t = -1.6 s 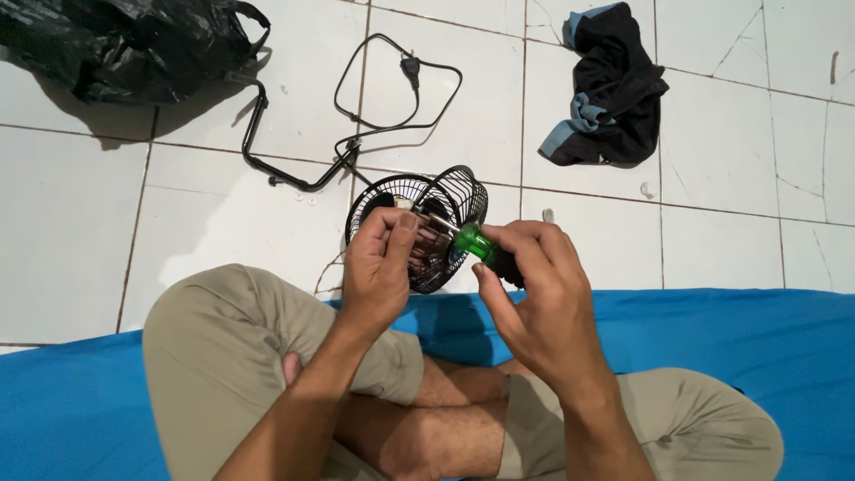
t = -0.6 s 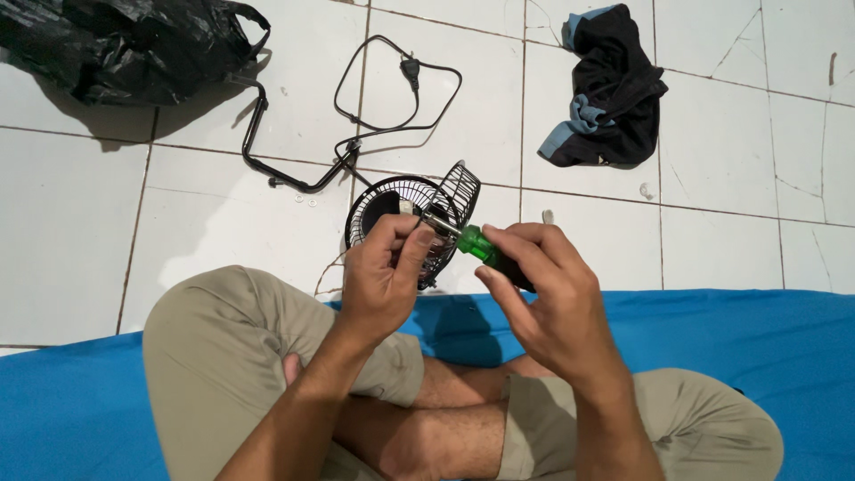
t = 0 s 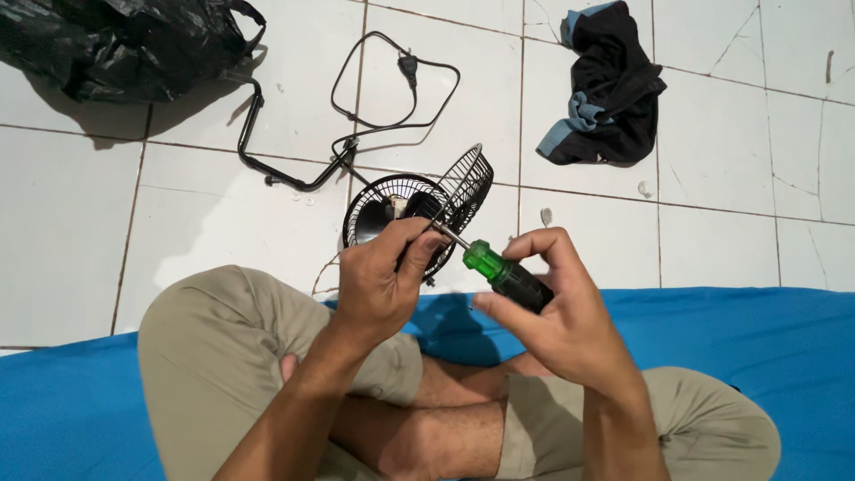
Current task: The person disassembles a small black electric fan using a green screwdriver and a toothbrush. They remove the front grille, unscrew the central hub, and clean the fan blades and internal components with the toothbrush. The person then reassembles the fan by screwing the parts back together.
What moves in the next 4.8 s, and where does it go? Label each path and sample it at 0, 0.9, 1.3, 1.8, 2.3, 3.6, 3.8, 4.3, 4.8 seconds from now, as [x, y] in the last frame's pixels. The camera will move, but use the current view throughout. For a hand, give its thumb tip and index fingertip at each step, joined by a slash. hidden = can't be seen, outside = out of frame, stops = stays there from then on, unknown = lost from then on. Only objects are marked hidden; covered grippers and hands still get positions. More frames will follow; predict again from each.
green-handled screwdriver: [490, 265] [491, 266] [491, 262] [503, 268] [509, 288] [495, 267] [503, 270] [492, 268] [495, 265]
black wire front fan grille: [454, 203] [456, 200] [458, 198] [469, 192] [472, 191] [462, 191] stops
left hand: [435, 236]/[432, 226] [442, 238]/[435, 224] [446, 232]/[436, 219] [456, 235]/[447, 213] [468, 245]/[458, 225] [455, 237]/[445, 219] stops
right hand: [491, 294]/[508, 262] [522, 258]/[488, 257] [489, 286]/[508, 253] [489, 292]/[521, 261] [529, 268]/[482, 302] [493, 288]/[491, 252] [482, 288]/[517, 253] [496, 278]/[475, 254] [499, 277]/[481, 251]

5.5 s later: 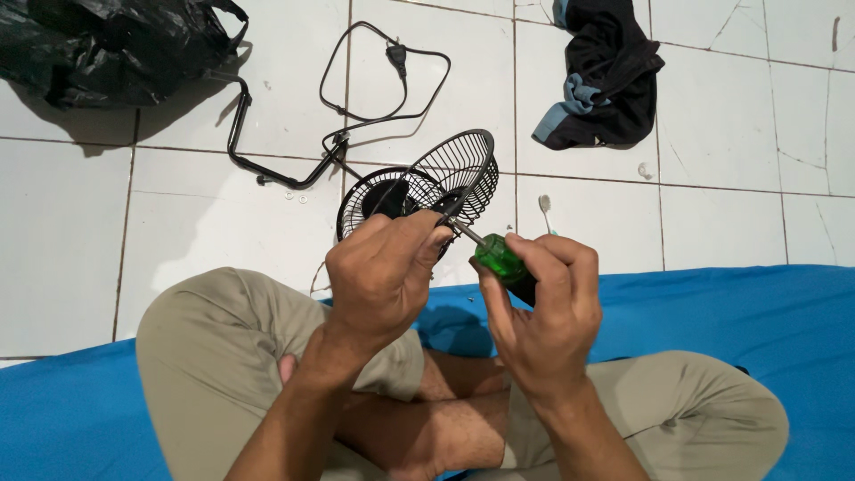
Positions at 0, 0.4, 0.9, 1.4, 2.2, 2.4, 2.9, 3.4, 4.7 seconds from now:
green-handled screwdriver: [498, 258] [489, 259] [504, 255] [538, 234] [508, 261] [473, 289] [474, 288] [476, 279] [505, 256]
black wire front fan grille: [453, 186] [450, 185] [446, 181] [435, 213] [368, 196] [369, 198] [385, 207] [396, 211] [412, 201]
left hand: [451, 231]/[436, 218] [449, 230]/[435, 214] [412, 210]/[408, 204] [351, 188]/[376, 196] [323, 200]/[330, 168] [328, 203]/[331, 168] [351, 213]/[356, 174] [372, 231]/[370, 192] [383, 239]/[381, 202]
right hand: [482, 262]/[516, 236] [477, 274]/[490, 236] [497, 276]/[494, 244] [516, 241]/[511, 214] [493, 271]/[497, 257] [470, 311]/[469, 284] [467, 312]/[470, 290] [456, 292]/[471, 289] [477, 252]/[480, 246]

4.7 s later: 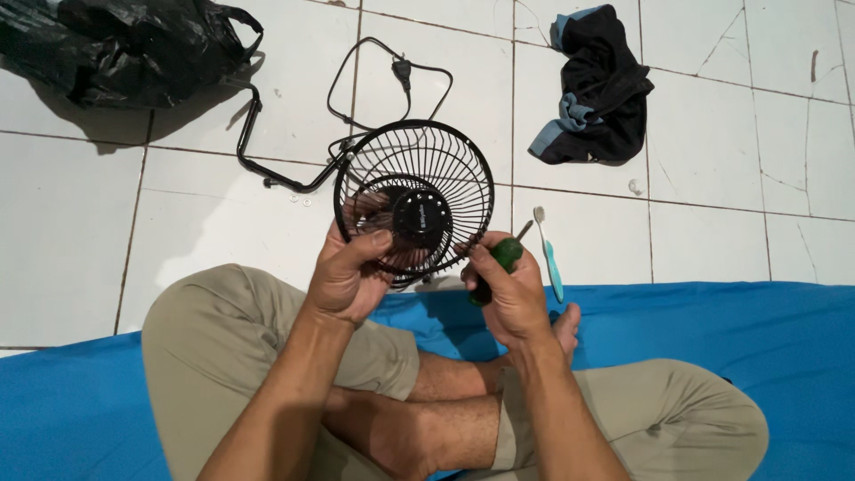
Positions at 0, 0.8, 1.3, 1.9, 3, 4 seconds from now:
green-handled screwdriver: [504, 257] [523, 285] [530, 245] [477, 260] [477, 257] [500, 262]
black wire front fan grille: [414, 200] [465, 317] [464, 280] [448, 230] [450, 223] [449, 242]
left hand: [386, 236]/[385, 201] [453, 349]/[476, 287] [466, 285]/[469, 259] [427, 234]/[426, 212] [431, 238]/[428, 214] [434, 257]/[443, 220]
right hand: [477, 252]/[480, 246] [492, 309]/[491, 299] [476, 269]/[517, 239] [469, 276]/[480, 240] [469, 274]/[481, 237] [498, 287]/[500, 250]

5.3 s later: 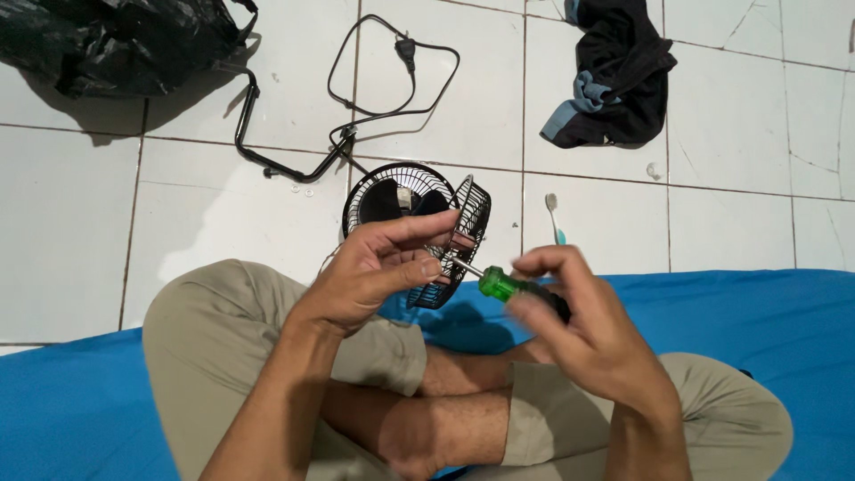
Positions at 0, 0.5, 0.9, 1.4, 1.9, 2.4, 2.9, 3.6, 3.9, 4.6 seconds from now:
green-handled screwdriver: [504, 286] [504, 290] [500, 283] [597, 235] [558, 243] [558, 242] [560, 243] [563, 241] [566, 229] [503, 249]
black wire front fan grille: [453, 243] [452, 247] [453, 244] [465, 234] [472, 224] [473, 227] [473, 225] [478, 222] [460, 218] [457, 217]
left hand: [435, 267]/[452, 214] [435, 268]/[452, 218] [436, 267]/[456, 217] [412, 239]/[426, 188] [399, 219]/[396, 190] [404, 219]/[407, 191] [406, 213]/[410, 199] [410, 223]/[417, 193] [420, 229]/[425, 197] [439, 243]/[443, 206]
right hand: [518, 302]/[517, 273] [500, 319]/[519, 274] [519, 286]/[498, 274] [569, 242]/[574, 210] [535, 241]/[536, 221] [536, 238]/[539, 222] [535, 238]/[540, 218] [542, 235]/[541, 215] [547, 238]/[574, 202] [497, 268]/[506, 235]

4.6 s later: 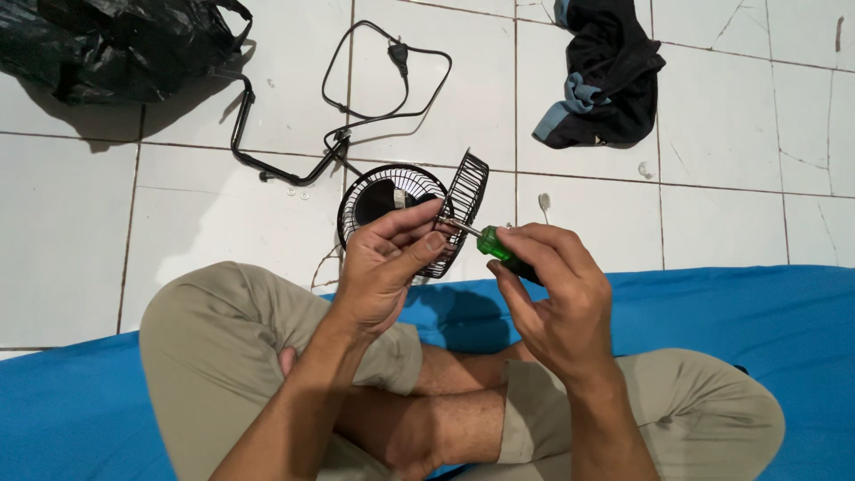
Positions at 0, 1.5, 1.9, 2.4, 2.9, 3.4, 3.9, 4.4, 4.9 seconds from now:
green-handled screwdriver: [497, 246] [501, 265] [492, 270] [480, 275] [478, 279] [480, 283] [497, 287] [495, 274] [505, 278]
black wire front fan grille: [453, 215] [457, 231] [447, 249] [451, 227] [440, 243] [436, 249] [445, 240] stops
left hand: [435, 241]/[439, 205] [431, 242]/[448, 212] [432, 266]/[453, 224] [439, 265]/[456, 214] [447, 284]/[458, 218] [454, 286]/[466, 220] [451, 272]/[470, 249] [454, 264]/[449, 263] [457, 273]/[461, 264]
right hand: [492, 264]/[500, 232] [489, 292]/[508, 246] [491, 293]/[497, 253] [493, 295]/[483, 269] [470, 300]/[481, 253] [487, 296]/[476, 275] [517, 267]/[476, 284] [482, 292]/[500, 253] [490, 292]/[516, 259]

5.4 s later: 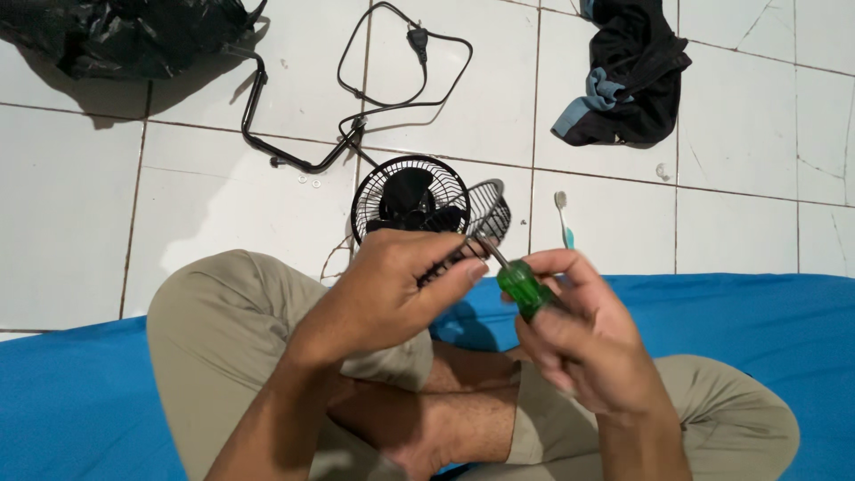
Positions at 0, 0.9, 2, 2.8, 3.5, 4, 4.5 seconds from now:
right hand: [540, 309]/[522, 275] [548, 284]/[516, 287] [511, 304]/[544, 263] [521, 310]/[544, 258] [529, 296]/[549, 290] [525, 307]/[557, 276] [513, 308]/[548, 287]

